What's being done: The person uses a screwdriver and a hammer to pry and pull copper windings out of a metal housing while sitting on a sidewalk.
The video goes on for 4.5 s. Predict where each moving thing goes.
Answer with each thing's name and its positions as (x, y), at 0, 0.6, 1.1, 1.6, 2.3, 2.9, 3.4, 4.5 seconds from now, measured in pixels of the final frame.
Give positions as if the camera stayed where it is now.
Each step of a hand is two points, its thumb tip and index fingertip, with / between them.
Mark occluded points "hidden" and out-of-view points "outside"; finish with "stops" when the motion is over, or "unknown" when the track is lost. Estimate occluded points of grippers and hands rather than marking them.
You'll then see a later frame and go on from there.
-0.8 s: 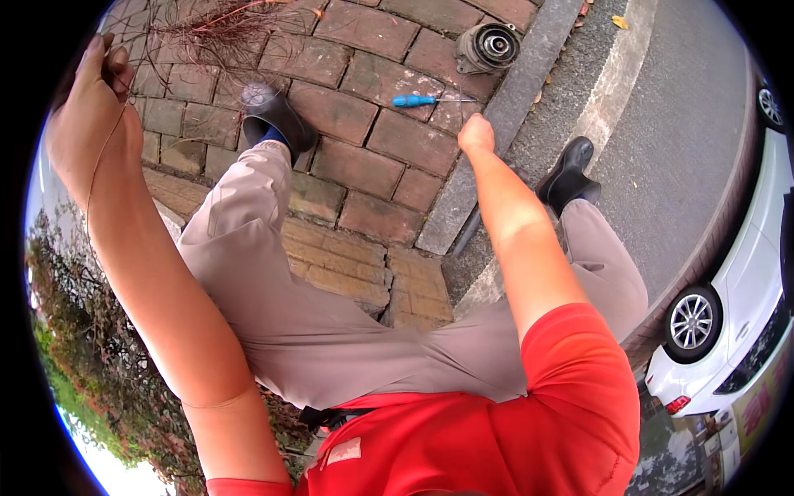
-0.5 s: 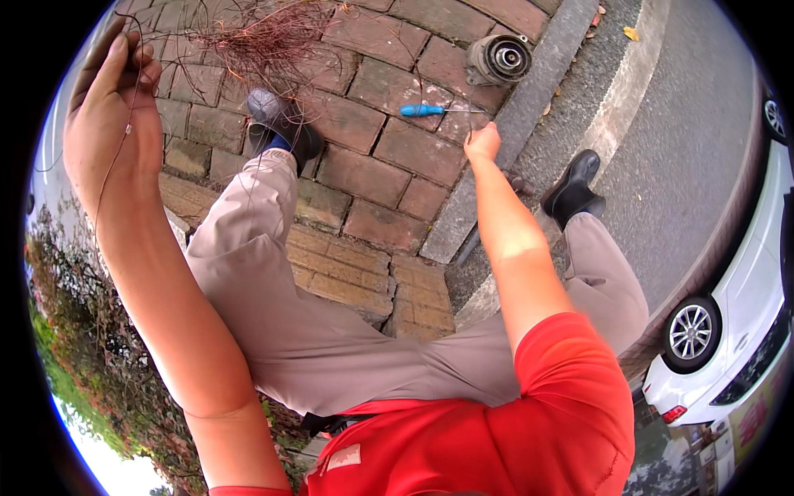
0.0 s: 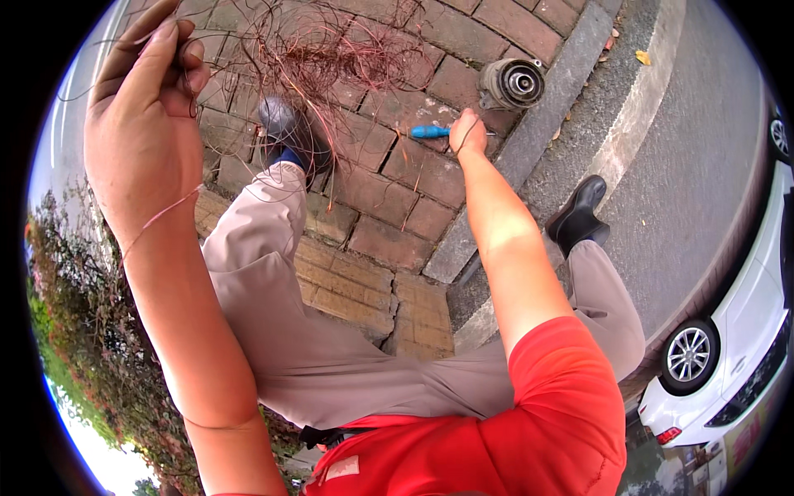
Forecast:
tangled copper wire bundle: (325, 60) (361, 41) (380, 205) (392, 213) (474, 131) (516, 74) outside (506, 43)
left hand: (162, 34)/(176, 10) outside (457, 81)/(480, 46) outside (398, 42)/(386, 4) (528, 157)/(509, 100) (488, 32)/outside (511, 85)/(472, 7)
right hand: (459, 118)/(464, 118) (510, 151)/(508, 158) (511, 196)/(516, 184) (488, 84)/(481, 90) (585, 78)/(581, 87) (605, 78)/(598, 87) (612, 87)/(603, 96) (483, 101)/(475, 108)

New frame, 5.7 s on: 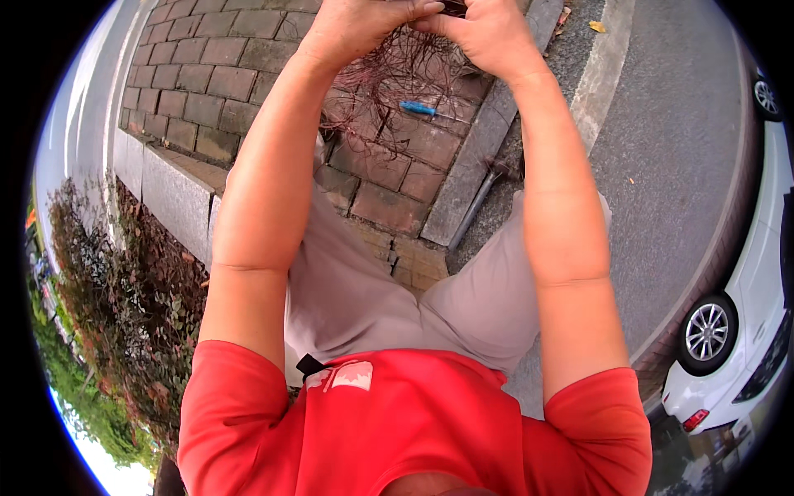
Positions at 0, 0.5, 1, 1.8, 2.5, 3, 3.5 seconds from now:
tangled copper wire bundle: (403, 52) (450, 23) outside (469, 44) (460, 50) (377, 41) (462, 17)
left hand: (433, 3)/outside (482, 66)/outside (430, 25)/outside (409, 11)/outside (490, 74)/(479, 42) outside (467, 81)/(445, 10)
right hand: (417, 18)/(427, 6) outside outside outside/(475, 3) outside (364, 107)/(360, 49) (447, 28)/(440, 26)

